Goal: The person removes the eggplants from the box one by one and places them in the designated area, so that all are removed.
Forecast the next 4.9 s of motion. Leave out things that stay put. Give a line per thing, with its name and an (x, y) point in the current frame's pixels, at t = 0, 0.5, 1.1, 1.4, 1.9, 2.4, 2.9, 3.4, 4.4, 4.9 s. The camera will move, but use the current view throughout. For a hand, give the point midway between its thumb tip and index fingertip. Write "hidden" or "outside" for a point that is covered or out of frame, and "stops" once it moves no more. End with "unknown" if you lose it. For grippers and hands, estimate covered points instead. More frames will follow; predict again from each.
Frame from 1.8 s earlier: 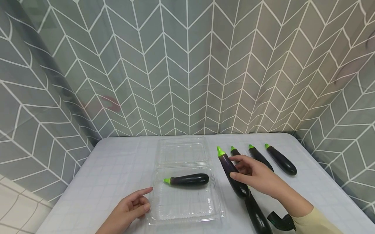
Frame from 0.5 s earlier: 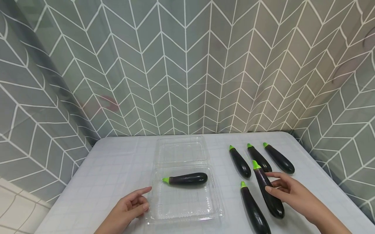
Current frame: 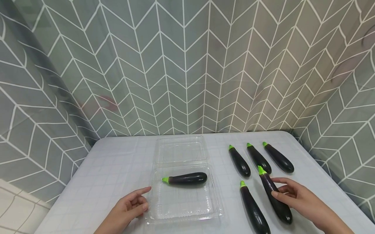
right hand: (273, 187) (274, 190) (275, 191) (275, 192) (276, 194) (276, 194) (277, 193) (277, 193) (278, 193) (278, 188)

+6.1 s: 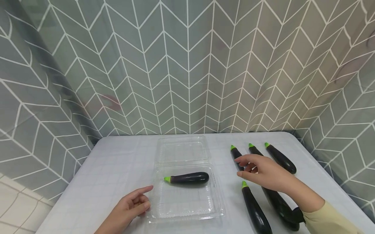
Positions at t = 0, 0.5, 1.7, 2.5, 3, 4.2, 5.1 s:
dark purple eggplant with green stem: (188, 179) (188, 179) (187, 179) (187, 182) (185, 183) (200, 169) (230, 167)
right hand: (235, 169) (218, 169) (184, 181) (184, 185) (182, 185) (195, 168) (227, 163)

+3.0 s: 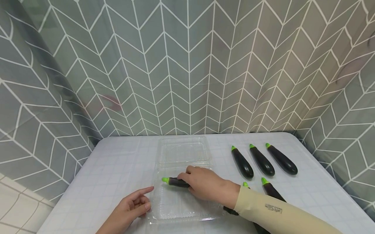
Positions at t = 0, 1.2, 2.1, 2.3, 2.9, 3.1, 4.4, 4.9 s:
dark purple eggplant with green stem: (186, 184) (201, 170) (231, 167) (237, 167) (257, 169) (262, 171) (298, 182) (301, 188)
right hand: (183, 185) (196, 168) (228, 164) (235, 163) (255, 165) (261, 165) (298, 177) (301, 182)

